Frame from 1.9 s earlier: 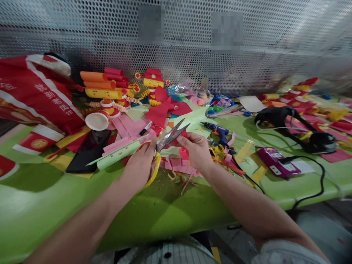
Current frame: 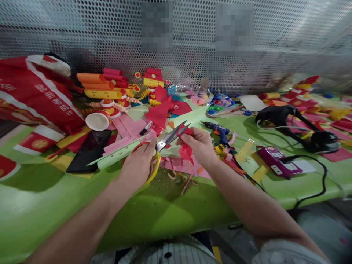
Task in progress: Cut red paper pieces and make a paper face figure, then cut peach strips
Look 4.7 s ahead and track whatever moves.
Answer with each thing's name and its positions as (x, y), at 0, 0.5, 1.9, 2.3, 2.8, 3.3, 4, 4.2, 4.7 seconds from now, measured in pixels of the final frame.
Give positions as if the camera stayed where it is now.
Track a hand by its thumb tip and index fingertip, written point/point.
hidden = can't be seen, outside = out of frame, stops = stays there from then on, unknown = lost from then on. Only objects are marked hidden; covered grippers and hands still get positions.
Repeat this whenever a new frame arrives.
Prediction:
right hand: (179, 136)/(181, 139) (181, 134)/(181, 137) (184, 130)/(183, 132) (182, 131)/(183, 135) (178, 135)/(179, 140) (178, 135)/(179, 140) (179, 135)/(181, 140) (179, 135)/(181, 138) (183, 133)/(182, 137)

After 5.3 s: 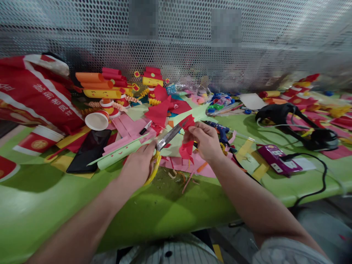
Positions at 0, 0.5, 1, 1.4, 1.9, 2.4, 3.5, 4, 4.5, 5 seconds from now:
small red paper piece: (188, 124) (190, 124) (185, 129) (183, 132) (183, 132) (185, 131) (188, 130) (189, 128) stops
right hand: (188, 128)/(189, 134) (187, 128)/(185, 131) (181, 132)/(179, 137) (179, 135)/(178, 140) (179, 135)/(178, 141) (179, 134)/(180, 140) (183, 133)/(184, 140) (185, 132)/(186, 139) stops

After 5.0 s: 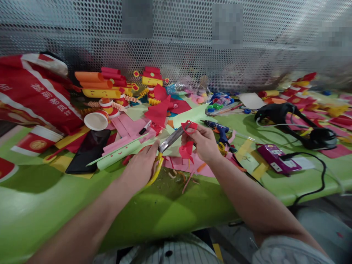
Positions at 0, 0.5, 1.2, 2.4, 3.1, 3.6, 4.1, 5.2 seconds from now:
scissors with yellow and red handles: (163, 145) (163, 145) (162, 146) (162, 146) (161, 145) (160, 144) (153, 140) (154, 139)
small red paper piece: (190, 128) (185, 129) (187, 129) (190, 127) (190, 127) (192, 127) (178, 133) (164, 158)
left hand: (154, 159)/(158, 144) (150, 159)/(157, 142) (148, 160)/(157, 141) (149, 159)/(156, 144) (151, 158)/(156, 146) (149, 158)/(155, 146) (158, 151)/(156, 151) (164, 154)/(161, 141)
right hand: (185, 129)/(185, 137) (181, 133)/(182, 141) (183, 134)/(184, 142) (185, 131)/(186, 140) (186, 132)/(187, 140) (189, 130)/(189, 138) (176, 134)/(173, 140) (163, 165)/(166, 162)

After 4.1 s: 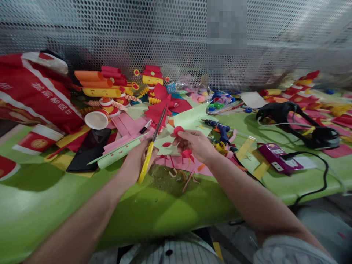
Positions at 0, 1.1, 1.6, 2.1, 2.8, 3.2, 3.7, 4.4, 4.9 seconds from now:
scissors with yellow and red handles: (153, 139) (155, 138) (152, 136) (159, 140) stops
small red paper piece: (179, 132) (164, 157) (163, 150) (181, 131) (190, 131) stops
left hand: (159, 150)/(156, 150) (164, 153)/(161, 140) (164, 151)/(160, 138) (153, 156)/(158, 140) (152, 156)/(153, 135) (151, 155)/(156, 133) (147, 156)/(155, 134) stops
right hand: (177, 133)/(174, 139) (163, 164)/(166, 161) (161, 152)/(165, 151) (175, 136)/(177, 136) (178, 132)/(180, 137) (177, 133)/(179, 137) (179, 133)/(179, 138) (177, 133)/(178, 137) (177, 135)/(178, 137)

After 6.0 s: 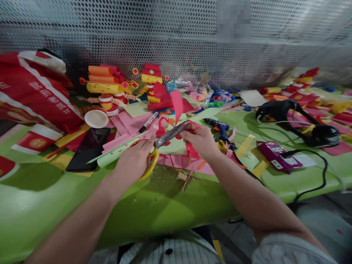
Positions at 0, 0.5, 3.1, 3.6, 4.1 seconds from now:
scissors with yellow and red handles: (159, 142) (151, 137) (159, 141) stops
small red paper piece: (190, 126) (168, 142) (180, 127) stops
left hand: (146, 154)/(154, 137) (162, 146)/(159, 140) (154, 150)/(158, 140) (155, 149)/(161, 144) (152, 151)/(156, 136)
right hand: (178, 133)/(181, 134) (167, 142)/(172, 141) (177, 131)/(178, 135) stops

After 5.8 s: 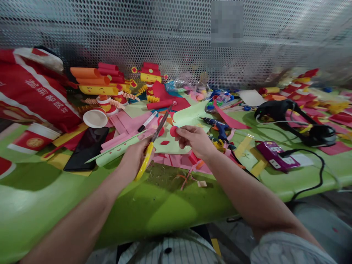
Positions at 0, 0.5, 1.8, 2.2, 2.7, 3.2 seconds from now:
small red paper piece: (174, 132) (163, 146) hidden hidden hidden hidden
large red paper sheet: (229, 119) (229, 119) (220, 110) (224, 110) (169, 102) (150, 112)
left hand: (155, 150)/(155, 149) (163, 149)/(158, 143) (157, 156)/(164, 149) (160, 158)/(165, 149) (159, 155)/(165, 146) (153, 150)/(157, 137)
right hand: (174, 129)/(175, 136) (161, 145)/(165, 151) (220, 120)/(221, 121) (230, 114)/(228, 118) (171, 116)/(169, 122) (157, 118)/(156, 125)

